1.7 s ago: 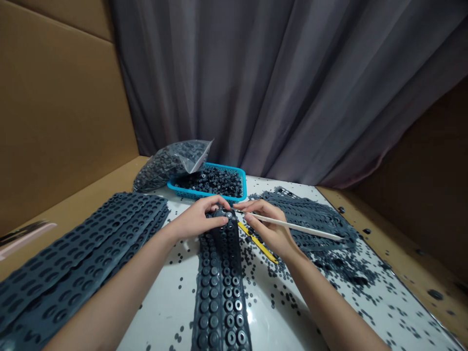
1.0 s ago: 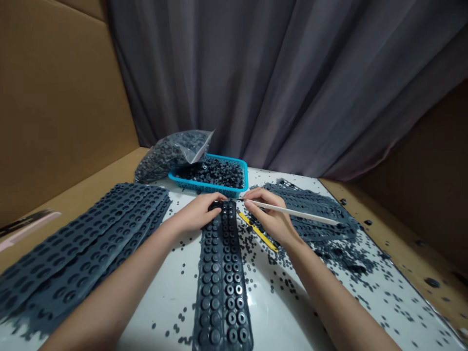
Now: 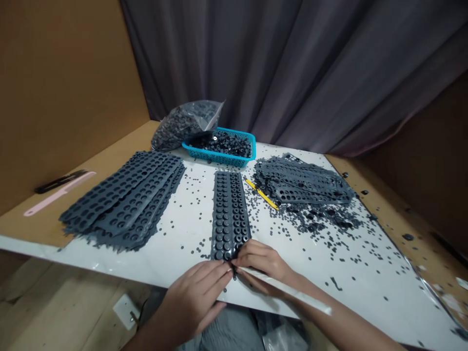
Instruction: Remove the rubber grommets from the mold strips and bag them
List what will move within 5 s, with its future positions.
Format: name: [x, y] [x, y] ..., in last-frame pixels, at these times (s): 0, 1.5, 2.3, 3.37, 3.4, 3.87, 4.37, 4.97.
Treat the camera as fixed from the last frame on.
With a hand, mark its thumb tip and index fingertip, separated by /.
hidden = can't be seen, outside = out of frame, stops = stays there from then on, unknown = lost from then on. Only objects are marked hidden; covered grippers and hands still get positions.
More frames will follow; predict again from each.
long white stick tool: [282, 287] [284, 316] [286, 294] [281, 271] [281, 271] [282, 293] [296, 260] [292, 257]
left hand: [224, 293]/[234, 274] [216, 287]/[234, 275] [219, 286]/[233, 275] [220, 286]/[234, 276] [220, 286]/[235, 276] [219, 286]/[235, 276] [213, 287]/[235, 278] [220, 258]/[222, 254]
right hand: [241, 269]/[233, 266] [238, 272]/[232, 267] [237, 273]/[233, 266] [239, 261]/[234, 256] [239, 261]/[234, 256] [235, 260]/[230, 255] [259, 224]/[252, 218] [247, 249]/[242, 247]

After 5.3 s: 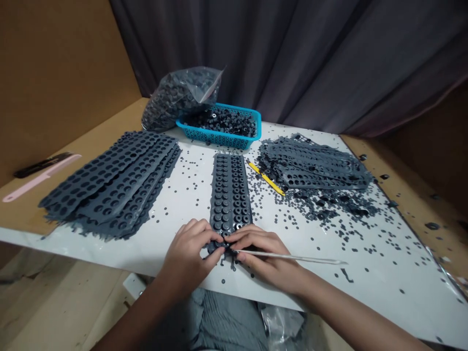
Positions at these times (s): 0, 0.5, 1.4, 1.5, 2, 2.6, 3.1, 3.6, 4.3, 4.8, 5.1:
long white stick tool: [289, 257] [289, 261] [295, 295] [296, 300] [313, 249] [293, 272] [289, 275] [292, 291] [296, 286] [300, 246] [281, 252]
left hand: [219, 243]/[222, 243] [220, 244]/[220, 247] [220, 243]/[220, 246] [220, 243]/[220, 246] [217, 246]/[220, 246] [219, 246]/[224, 242] [219, 244]/[221, 245] [219, 243]/[220, 246] [218, 245]/[221, 246] [218, 250]/[228, 249] [218, 248]/[223, 253]
right hand: [240, 255]/[232, 252] [239, 255]/[230, 249] [234, 258]/[227, 253] [233, 257]/[227, 251] [264, 223]/[257, 221] [239, 250]/[237, 247] [236, 256]/[235, 256] [236, 260]/[231, 260] [240, 250]/[237, 252] [250, 230]/[248, 230] [239, 234]/[232, 231]

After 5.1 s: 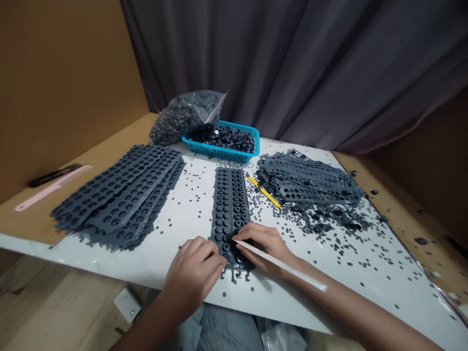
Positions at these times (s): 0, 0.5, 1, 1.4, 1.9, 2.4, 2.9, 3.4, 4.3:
long white stick tool: [279, 264] [279, 266] [281, 272] [286, 286] [282, 252] [277, 266] [276, 258] [276, 267] [272, 255]
left hand: [220, 260]/[225, 265] [222, 255]/[221, 264] [219, 258]/[228, 256] [221, 263]/[232, 258] stops
right hand: [241, 246]/[234, 243] [240, 249]/[235, 248] [237, 253]/[235, 248] [238, 247]/[234, 247] [245, 228]/[241, 227] [235, 240]/[233, 238] [236, 245]/[234, 239] [235, 240]/[231, 238] [234, 232]/[231, 229]

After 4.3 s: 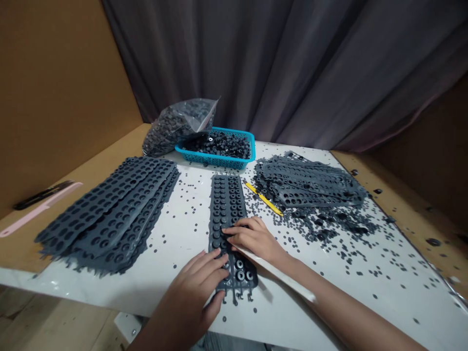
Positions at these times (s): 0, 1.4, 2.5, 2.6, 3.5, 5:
long white stick tool: [273, 271] [268, 234] [263, 228] [263, 229] [256, 213] [259, 203]
right hand: [232, 247]/[229, 243] [234, 223]/[230, 222] [231, 220]/[229, 220] [230, 219]/[227, 219] [231, 200]/[228, 200] [229, 204]/[229, 205]

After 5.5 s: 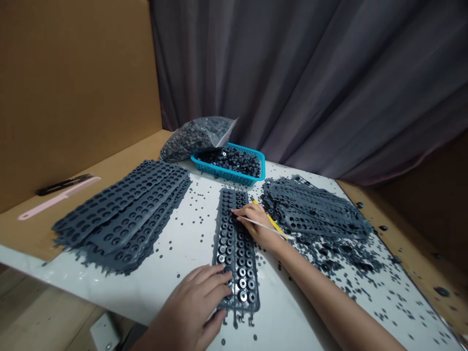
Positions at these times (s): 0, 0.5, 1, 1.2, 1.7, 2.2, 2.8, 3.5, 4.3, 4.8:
long white stick tool: [264, 226] [267, 212] [261, 219] [268, 207] [258, 211] [260, 200] [261, 196] [260, 192] [258, 187] [258, 187]
right hand: [238, 218]/[233, 216] [239, 212]/[235, 211] [241, 204]/[235, 204] [241, 204]/[238, 203] [236, 202]/[231, 201] [237, 202]/[233, 201] [238, 196]/[235, 196] [238, 191]/[234, 192] [235, 188]/[232, 188] [233, 189]/[230, 189]

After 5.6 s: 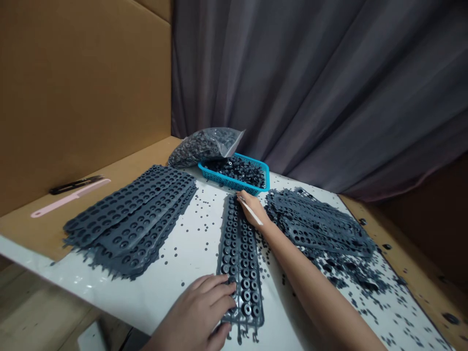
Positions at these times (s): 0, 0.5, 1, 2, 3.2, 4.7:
long white stick tool: [250, 211] [261, 208] [254, 212] [256, 221] [266, 220] [266, 231]
right hand: [238, 199]/[235, 199] [237, 206]/[235, 206] [237, 201]/[234, 200] [238, 206]/[233, 204] [241, 211]/[236, 209] [239, 228]/[234, 226]

